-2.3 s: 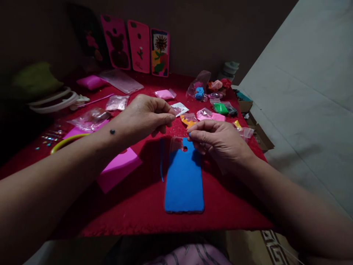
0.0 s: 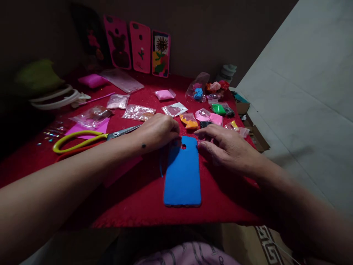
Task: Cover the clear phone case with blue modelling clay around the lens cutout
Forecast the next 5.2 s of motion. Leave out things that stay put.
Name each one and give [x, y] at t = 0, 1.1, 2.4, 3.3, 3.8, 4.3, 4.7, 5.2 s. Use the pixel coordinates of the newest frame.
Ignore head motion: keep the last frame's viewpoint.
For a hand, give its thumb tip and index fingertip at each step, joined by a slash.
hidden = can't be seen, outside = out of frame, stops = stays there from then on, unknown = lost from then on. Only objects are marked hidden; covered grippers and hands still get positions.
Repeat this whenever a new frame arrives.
clear phone case covered in blue clay: [183, 172] [187, 157] [191, 159] [194, 165] [192, 163] [191, 167] [191, 169] [194, 170]
small piece of blue clay: hidden [177, 130] [185, 132] [189, 135] hidden hidden hidden [187, 141]
left hand: [177, 134]/[177, 139] [179, 119]/[176, 125] [186, 135]/[182, 132] [195, 135]/[188, 136] [196, 137]/[193, 131] [194, 141]/[194, 130] [189, 140]/[192, 127] [193, 142]/[194, 128]
right hand: [200, 142]/[192, 137] [190, 136]/[187, 129] [195, 141]/[191, 127] [189, 138]/[192, 124] [196, 134]/[191, 122] [200, 122]/[197, 124] stops

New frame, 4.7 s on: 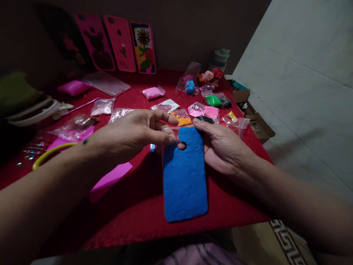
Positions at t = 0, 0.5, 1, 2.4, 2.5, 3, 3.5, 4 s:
right hand: [188, 121]/[185, 120] [189, 120]/[185, 123] [188, 124]/[186, 128] [188, 125]/[187, 128] [189, 125]/[188, 127] [188, 126]/[188, 129] [188, 125]/[189, 128] [188, 126]/[186, 126]

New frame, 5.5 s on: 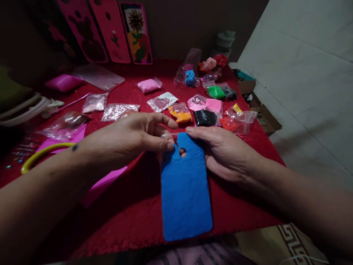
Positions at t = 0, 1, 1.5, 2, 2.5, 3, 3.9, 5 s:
left hand: [177, 144]/[179, 130] [181, 139]/[181, 130] [185, 146]/[180, 134] [182, 152]/[182, 136] [190, 148]/[184, 135] [182, 143]/[182, 134] [190, 148]/[185, 133] [176, 141]/[176, 128]

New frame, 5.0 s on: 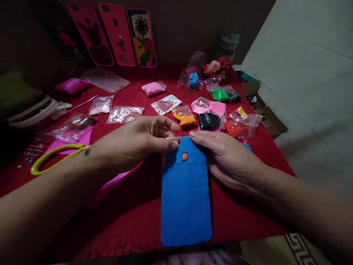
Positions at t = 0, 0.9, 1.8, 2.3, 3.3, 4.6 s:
clear phone case covered in blue clay: [186, 190] [186, 190] [185, 190] [186, 190] [185, 190] [181, 182]
left hand: [181, 144]/[180, 131] [186, 139]/[181, 130] [184, 141]/[180, 131] [183, 142]/[179, 131] [183, 138]/[180, 129] [181, 141]/[178, 128]
right hand: [185, 132]/[189, 142] [185, 133]/[185, 140] [186, 131]/[188, 139] [185, 133]/[189, 141] [185, 133]/[186, 140] [189, 129]/[192, 135]

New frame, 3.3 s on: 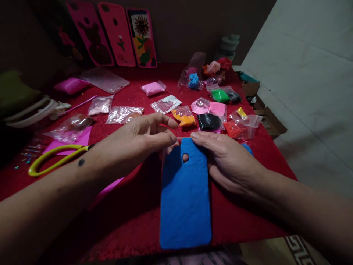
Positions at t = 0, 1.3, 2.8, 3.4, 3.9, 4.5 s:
clear phone case covered in blue clay: [185, 191] [181, 184] [179, 184] [177, 176] [177, 173] [175, 171]
right hand: [185, 134]/[186, 141] [189, 130]/[193, 136] [190, 131]/[194, 136] [195, 125]/[195, 132] [195, 124]/[195, 125] [197, 123]/[198, 129]

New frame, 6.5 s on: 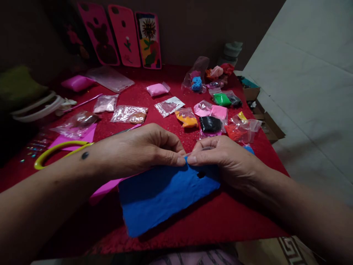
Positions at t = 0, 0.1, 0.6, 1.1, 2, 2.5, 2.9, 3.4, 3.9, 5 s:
clear phone case covered in blue clay: [168, 193] [168, 194] [167, 189] [168, 191] [170, 181] [170, 184] [168, 186] [168, 184] stops
left hand: [193, 161]/[184, 164] [193, 161]/[184, 164] [198, 157]/[184, 161] [192, 160]/[182, 164] [191, 157]/[188, 159] [190, 156]/[183, 160] [193, 153]/[187, 157] [184, 156]/[186, 157] [191, 156]/[187, 156] [191, 157]/[191, 145]
right hand: [183, 162]/[195, 164] [183, 162]/[195, 164] [191, 153]/[195, 157] [187, 152]/[200, 160] [191, 154]/[195, 158] [193, 158]/[192, 156] [189, 159]/[191, 158] [189, 153]/[188, 157] [194, 153]/[192, 154] [191, 152]/[193, 158]

